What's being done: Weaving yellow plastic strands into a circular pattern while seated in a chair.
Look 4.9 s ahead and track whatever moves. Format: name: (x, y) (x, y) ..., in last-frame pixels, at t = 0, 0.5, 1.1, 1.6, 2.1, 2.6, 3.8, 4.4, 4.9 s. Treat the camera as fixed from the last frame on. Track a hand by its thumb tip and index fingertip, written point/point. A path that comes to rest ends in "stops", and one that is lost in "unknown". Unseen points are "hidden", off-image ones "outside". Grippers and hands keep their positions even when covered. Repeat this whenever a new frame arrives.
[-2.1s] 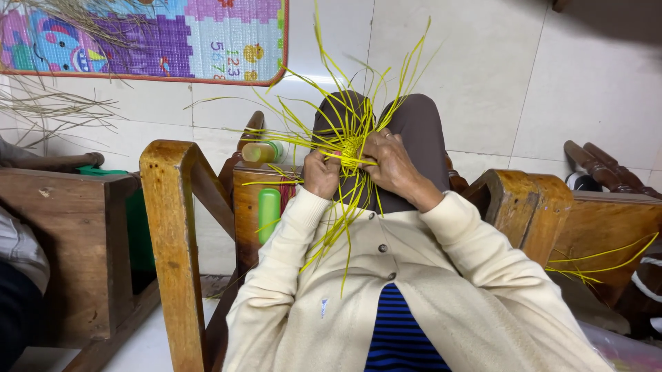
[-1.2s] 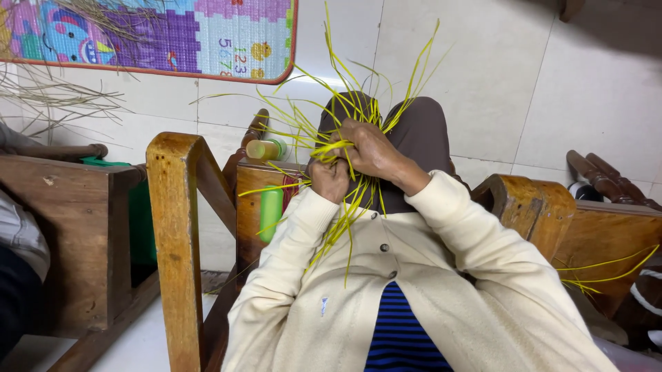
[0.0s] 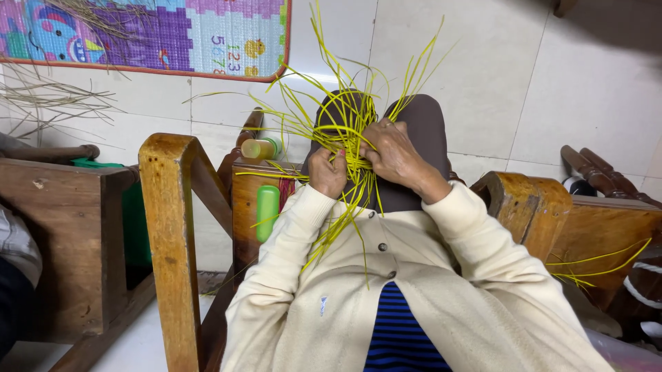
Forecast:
left hand: (338, 152)/(342, 148) (338, 158)/(344, 156) (344, 152)/(346, 153) (347, 154)/(347, 150) (346, 156)/(348, 153) (342, 153)/(344, 159) (348, 143)/(341, 140) (348, 139)/(343, 140) (344, 142)/(340, 135)
right hand: (363, 155)/(367, 154) (329, 146)/(334, 150) (357, 177)/(355, 180) (360, 151)/(370, 165) (359, 166)/(361, 168) (345, 152)/(342, 159) (354, 145)/(350, 140) (351, 142)/(344, 134) (346, 141)/(343, 139)

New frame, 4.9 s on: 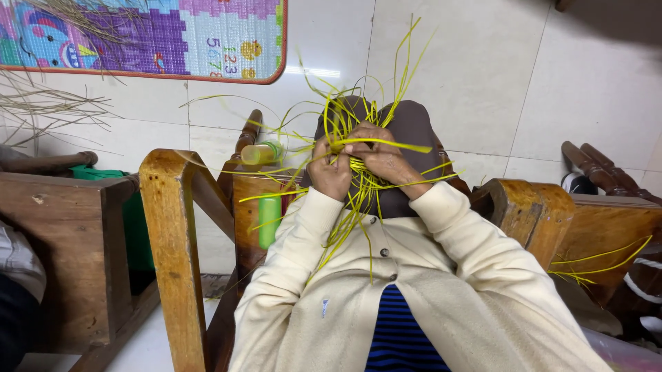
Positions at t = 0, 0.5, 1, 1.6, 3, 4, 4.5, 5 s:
left hand: (345, 148)/(341, 141) (344, 149)/(347, 142) (344, 147)/(341, 146) (348, 151)/(346, 150) (343, 150)/(342, 150) (345, 146)/(349, 148) (337, 156)/(341, 153) (338, 153)/(345, 156)
right hand: (347, 148)/(344, 146) (350, 145)/(340, 142) (348, 142)/(348, 144) (289, 223)/(290, 224) (338, 124)/(334, 126) (356, 147)/(356, 149) (352, 155)/(345, 147) (342, 150)/(342, 147)

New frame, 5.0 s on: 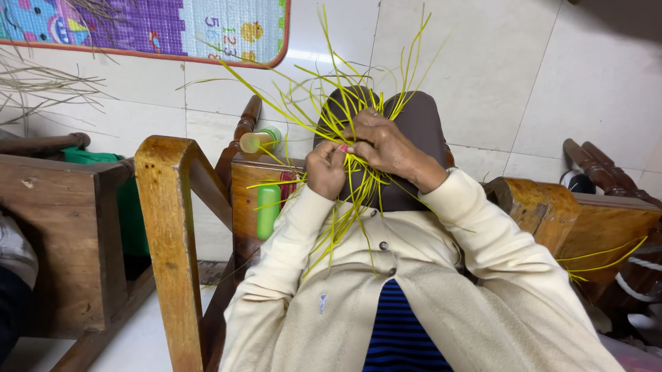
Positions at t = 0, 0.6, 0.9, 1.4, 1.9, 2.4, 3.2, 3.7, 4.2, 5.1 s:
left hand: (342, 148)/(348, 151) (346, 149)/(351, 146) (342, 150)/(344, 154) (346, 147)/(347, 144) (350, 150)/(351, 143) (345, 150)/(350, 150) (346, 149)/(346, 144) (350, 148)/(349, 145) (349, 146)/(349, 140) (354, 139)/(348, 138)
right hand: (346, 146)/(346, 143) (358, 150)/(355, 152) (345, 137)/(341, 138) (351, 145)/(353, 149) (359, 140)/(358, 143) (350, 145)/(347, 141) (350, 144)/(345, 143) (346, 139)/(342, 142) (351, 140)/(349, 138) (367, 163)/(370, 159)

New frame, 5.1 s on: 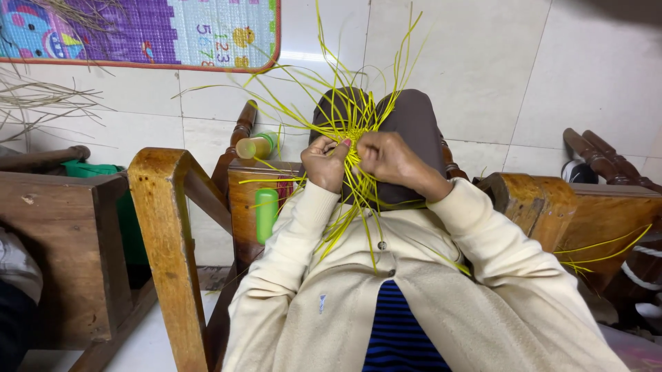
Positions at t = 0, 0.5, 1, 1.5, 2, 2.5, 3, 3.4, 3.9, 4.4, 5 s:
left hand: (347, 140)/(342, 139) (344, 141)/(345, 134) (339, 142)/(342, 147) (334, 144)/(341, 147) (342, 142)/(343, 144) (339, 141)/(345, 140) (345, 144)/(345, 148) (339, 144)/(339, 140) (348, 144)/(350, 141) (348, 145)/(353, 145) (339, 140)/(343, 145)
right hand: (360, 164)/(363, 160) (346, 145)/(347, 143) (337, 162)/(333, 167) (353, 147)/(346, 135) (345, 127)/(344, 132) (346, 137)/(347, 136) (348, 136)/(347, 139) (344, 129)/(344, 131) (347, 132)/(347, 134) (350, 128)/(351, 131) (353, 167)/(353, 167)

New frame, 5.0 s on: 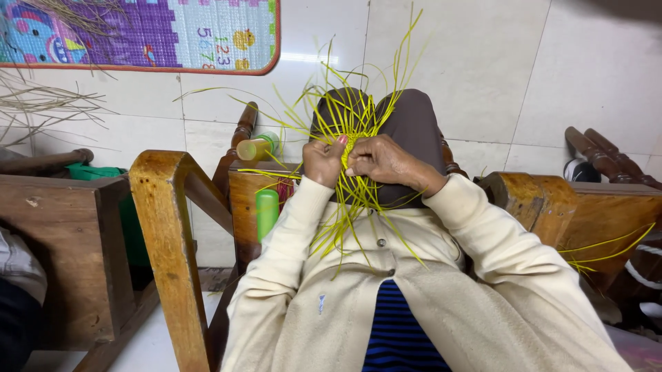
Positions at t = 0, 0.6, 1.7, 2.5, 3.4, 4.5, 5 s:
yellow woven strand piece: (355, 146) (349, 150) (348, 156) stops
left hand: (338, 140)/(342, 146) (330, 155)/(337, 149) (329, 154)/(334, 145) (328, 153)/(330, 152) (328, 155)/(331, 152) (329, 152)/(334, 153) (335, 153)/(338, 153)
right hand: (351, 167)/(351, 167) (335, 143)/(327, 137) (333, 141)/(334, 144) (324, 137)/(325, 141) (324, 140)/(326, 143) (337, 148)/(332, 146) (340, 156)/(345, 162)

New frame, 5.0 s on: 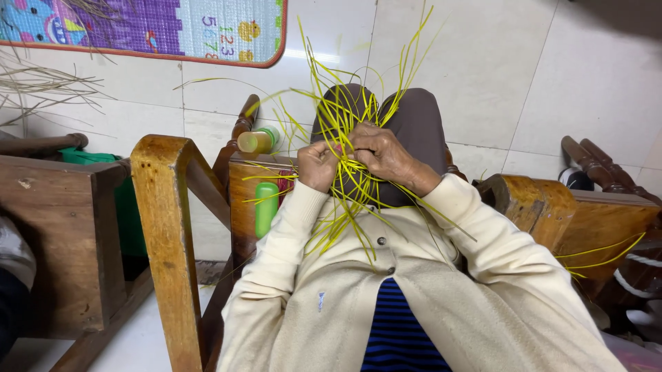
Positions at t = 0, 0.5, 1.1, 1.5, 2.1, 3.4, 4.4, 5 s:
right hand: (347, 150)/(351, 156) (349, 161)/(360, 155) (359, 178)/(366, 168) (351, 141)/(347, 139) (327, 174)/(323, 171) (343, 122)/(340, 125) (351, 157)/(351, 160) (349, 135)/(347, 135)

